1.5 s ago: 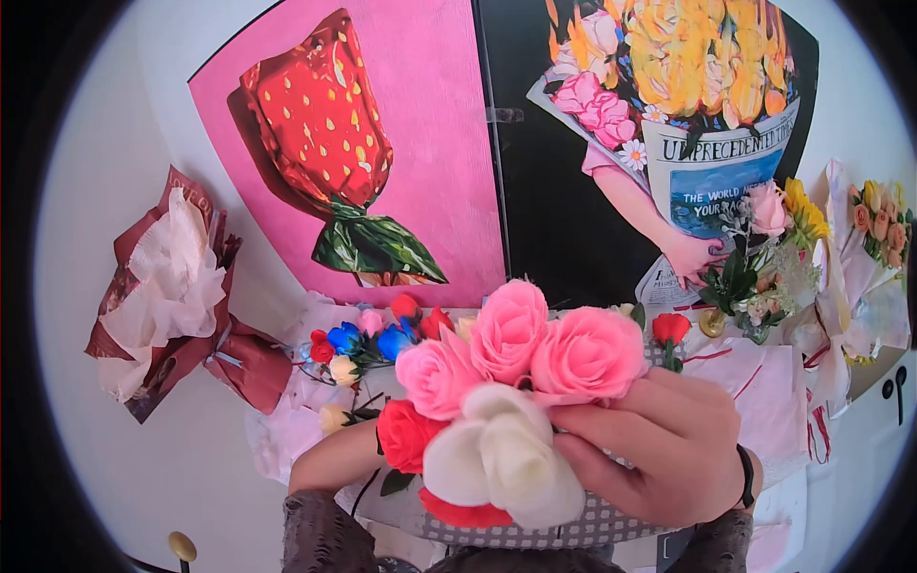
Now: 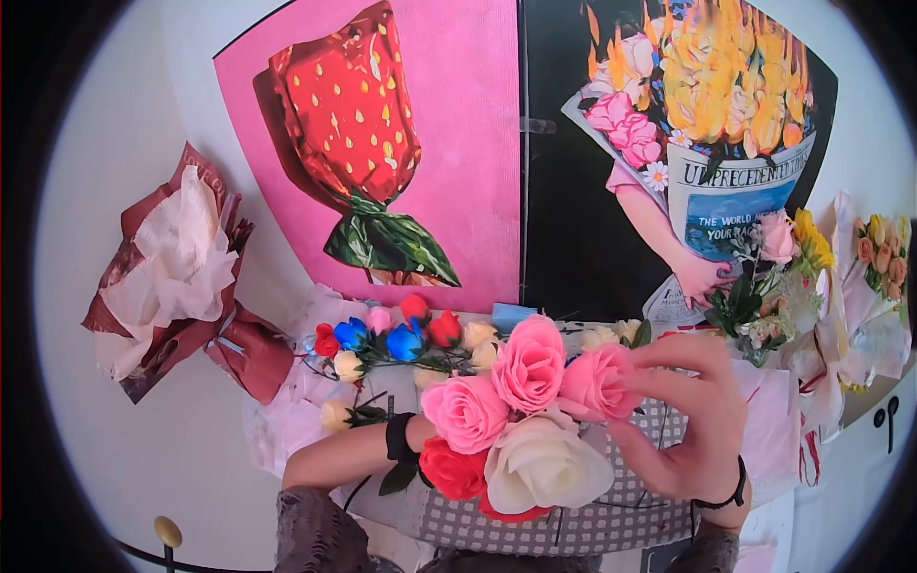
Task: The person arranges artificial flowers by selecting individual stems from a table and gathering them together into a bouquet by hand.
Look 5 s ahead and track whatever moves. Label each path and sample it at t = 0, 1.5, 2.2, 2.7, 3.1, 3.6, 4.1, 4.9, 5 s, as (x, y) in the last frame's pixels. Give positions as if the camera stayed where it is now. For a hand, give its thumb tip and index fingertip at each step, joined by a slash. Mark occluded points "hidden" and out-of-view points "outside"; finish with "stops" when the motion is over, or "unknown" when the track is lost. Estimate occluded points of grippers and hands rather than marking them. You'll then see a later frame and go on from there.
bouquet of pink, red and white roses: (523, 423) hidden hidden (493, 400) (498, 405) (241, 416) (257, 446) (269, 405) (280, 382)
cream rose with bare stem: (480, 337) (480, 337) (480, 337) (480, 337) (480, 337) (480, 337) (480, 337) (464, 331) (461, 330)
right hand: (612, 421)/(626, 379) (554, 423)/(511, 318) (662, 360)/(588, 247) (516, 429)/(505, 400) (506, 438)/(494, 409) (640, 440)/(632, 414) (602, 448)/(594, 437) (481, 345)/(480, 344) (472, 352)/(468, 347)

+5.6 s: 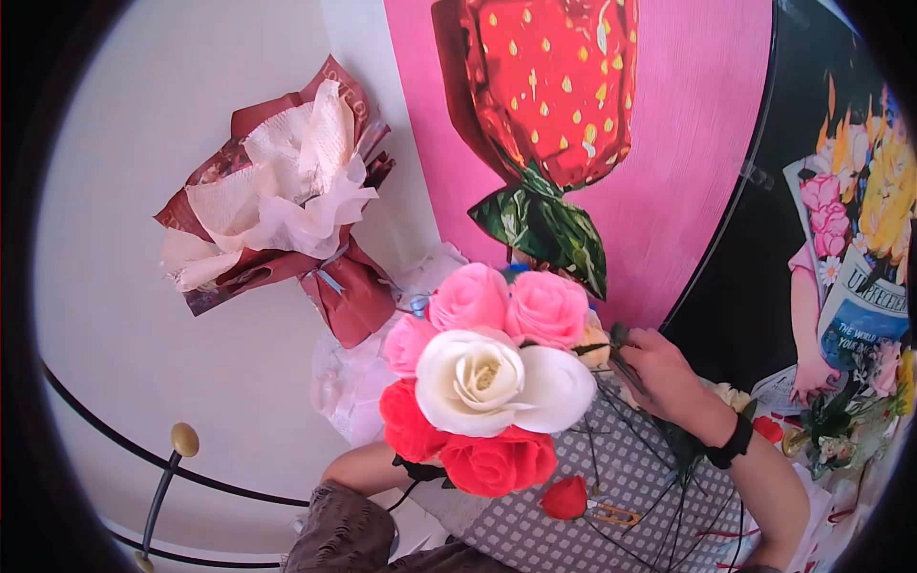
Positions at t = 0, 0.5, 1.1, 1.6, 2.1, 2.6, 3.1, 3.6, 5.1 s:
bouquet of pink, red and white roses: hidden hidden hidden hidden hidden (652, 453) (645, 458) (634, 497) hidden
cream rose with bare stem: (590, 341) (729, 273) (775, 382) (690, 414) (760, 325) (617, 328) stops
right hand: (626, 369)/(629, 366) (718, 336)/(709, 309) (728, 422)/(741, 385) (649, 452)/(667, 402) (723, 401)/(724, 382) (709, 490)/(717, 468) (692, 505)/(692, 479) (685, 465)/(687, 409) (442, 453)/(433, 442)

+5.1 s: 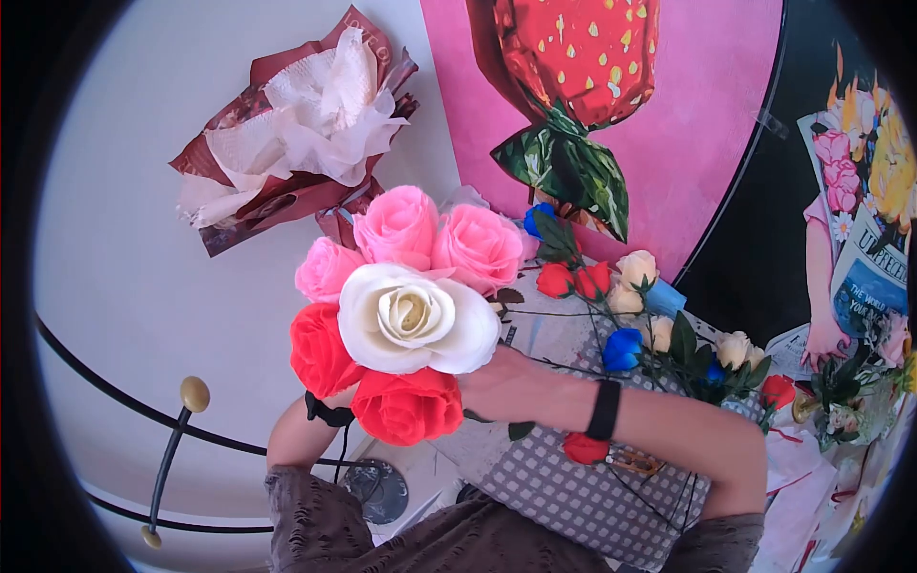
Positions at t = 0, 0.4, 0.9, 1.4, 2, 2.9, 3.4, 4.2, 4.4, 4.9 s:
bouquet of pink, red and white roses: hidden hidden hidden hidden hidden (550, 348) (501, 315) (454, 283) (494, 273) (601, 277)
cream rose with leafy stem: hidden hidden (696, 189) (645, 321) (613, 224) (588, 242) stops
right hand: (464, 393)/(455, 381) (539, 359)/(540, 350) (612, 308)/(610, 309) (595, 371)/(594, 361) (634, 306)/(636, 275) (499, 476)/(455, 389) (713, 350)/(697, 304) (631, 452)/(624, 437) (771, 424)/(772, 413) (762, 445)/(770, 449)

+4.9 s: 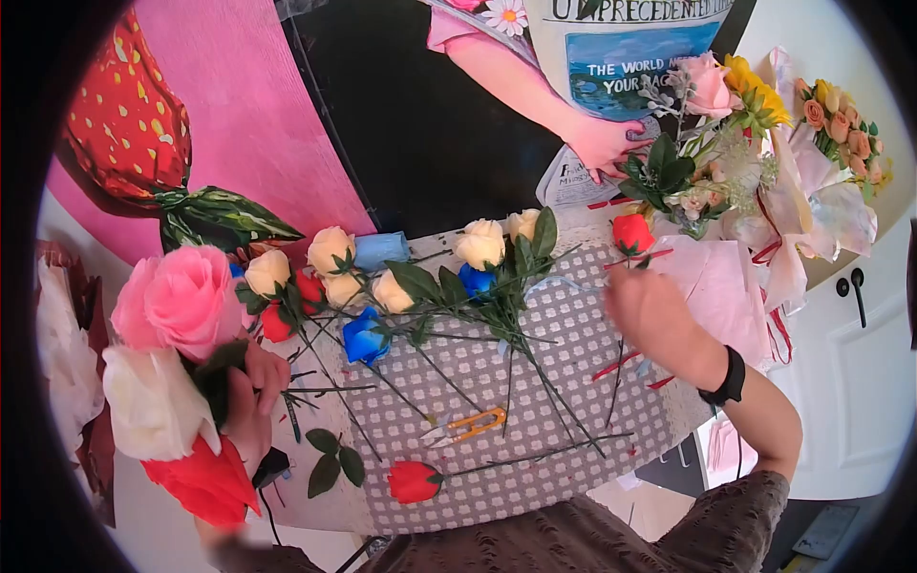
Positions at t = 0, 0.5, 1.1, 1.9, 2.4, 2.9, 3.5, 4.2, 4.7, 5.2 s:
bouquet of pink, red and white roses: (183, 384) (152, 379) (182, 362) (159, 373) (145, 397) (162, 403) (139, 427) (143, 416) (127, 435) (117, 458)
cream rose with bare stem: (331, 249) (331, 249) (331, 249) (331, 249) (331, 249) (331, 249) (387, 261) (465, 277) (452, 297) (452, 297)
cream rose with bare stem: (342, 289) (342, 289) (342, 289) (342, 289) (342, 289) (342, 289) (342, 289) (342, 289) (342, 289) (298, 158)
blue rose with loose petal: (365, 338) (365, 338) (365, 338) (368, 242) (497, 437) stops
blue rose with leafy stem: (477, 279) (513, 240) (537, 273) stops
cream rose with leaves: (481, 244) (552, 200) (522, 227) stops
left hand: (238, 374)/(257, 378) (190, 367)/(226, 375) (226, 358)/(252, 360) (198, 359)/(226, 365) (176, 375)/(203, 376) (190, 382)/(210, 392) (158, 403)/(177, 405) (159, 394)/(176, 392) (138, 406)/(153, 400) (125, 432)/(136, 416)
right hand: (609, 303)/(625, 297) (585, 326)/(581, 332) (635, 278)/(635, 272) (522, 253)/(519, 243) (579, 341)/(563, 337) (514, 332)/(521, 325) (369, 282)/(364, 274) (446, 259)/(444, 245) (441, 238)/(430, 229) (343, 339)/(351, 332)

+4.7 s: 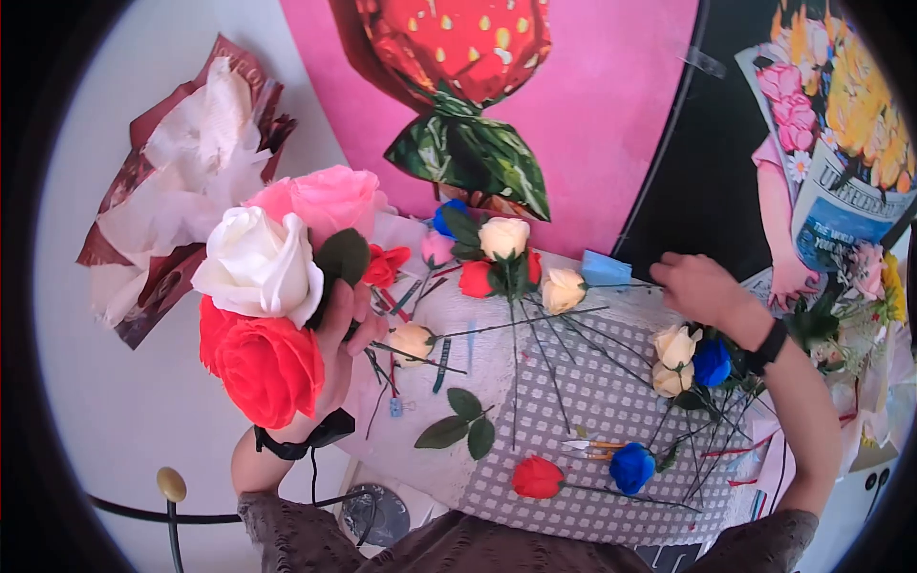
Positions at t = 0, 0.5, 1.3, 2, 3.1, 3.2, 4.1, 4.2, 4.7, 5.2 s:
bouquet of pink, red and white roses: (284, 294) (237, 306) (229, 343) (240, 328) (366, 421) (367, 425) (364, 348) (380, 346) (449, 325) (463, 311)
cream rose with bare stem: (562, 289) (626, 167) (565, 279) stops
blue rose with loose petal: (632, 467) (632, 467) (632, 467) (632, 467) (632, 467) (632, 467) (636, 473) (635, 478) (651, 330) (619, 386)
small pink rose: (437, 248) (437, 248) (437, 248) (458, 216) (465, 219) stops
left hand: (334, 276)/(353, 280) (283, 289)/(308, 281) (262, 330)/(277, 325) (282, 341)/(283, 308) (365, 333)/(384, 295) (380, 336)/(402, 295) (436, 361)/(429, 369) (445, 355)/(439, 365) (505, 347)/(501, 358) (515, 328)/(510, 346)
right hand: (671, 292)/(665, 280) (613, 336)/(616, 333) (409, 279)/(418, 288) (422, 251)/(425, 241) (402, 485)/(311, 433) (412, 496)/(321, 439) (652, 476)/(654, 449) (655, 483)/(653, 454) (739, 348)/(728, 323) (712, 483)/(723, 464)

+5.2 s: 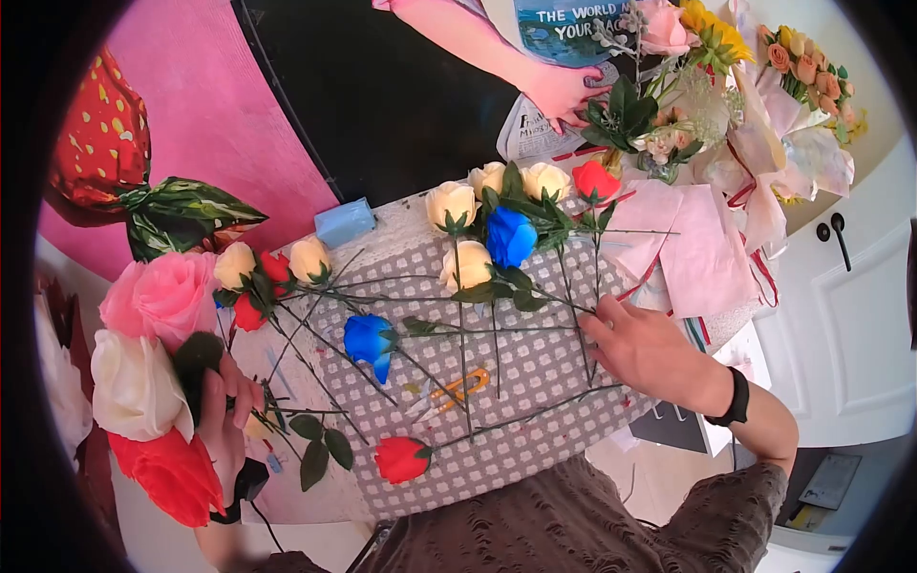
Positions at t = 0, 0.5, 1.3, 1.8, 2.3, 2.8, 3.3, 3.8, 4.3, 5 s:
bouquet of pink, red and white roses: (160, 384) (186, 378) (216, 378) (211, 384) (231, 364) (257, 345) (310, 339) (296, 338) (338, 400) (300, 382)
blue rose with loose petal: (368, 341) (343, 338) (349, 321) (349, 321) (349, 321) (349, 321) hidden hidden hidden hidden
blue rose with leafy stem: (510, 236) (510, 236) (510, 236) (510, 236) (510, 236) (622, 50) (489, 294) (458, 291) (572, 352) (495, 261)
left hand: (209, 366)/(224, 380) (244, 366)/(248, 362) (259, 365)/(247, 368) (253, 358)/(249, 360) (291, 320)/(290, 320) (293, 317)/(298, 316) (185, 341)/(195, 335) (166, 338)/(181, 329) (151, 328)/(168, 313) (179, 314)/(200, 300)
right hand: (601, 357)/(599, 331) (644, 319)/(626, 314) (481, 343)/(505, 333) (583, 232)/(579, 221) (617, 243)/(620, 235) (583, 266)/(592, 259) (432, 391)/(389, 373) (411, 354)/(363, 328) (419, 365)/(383, 324) (370, 358)/(355, 254)

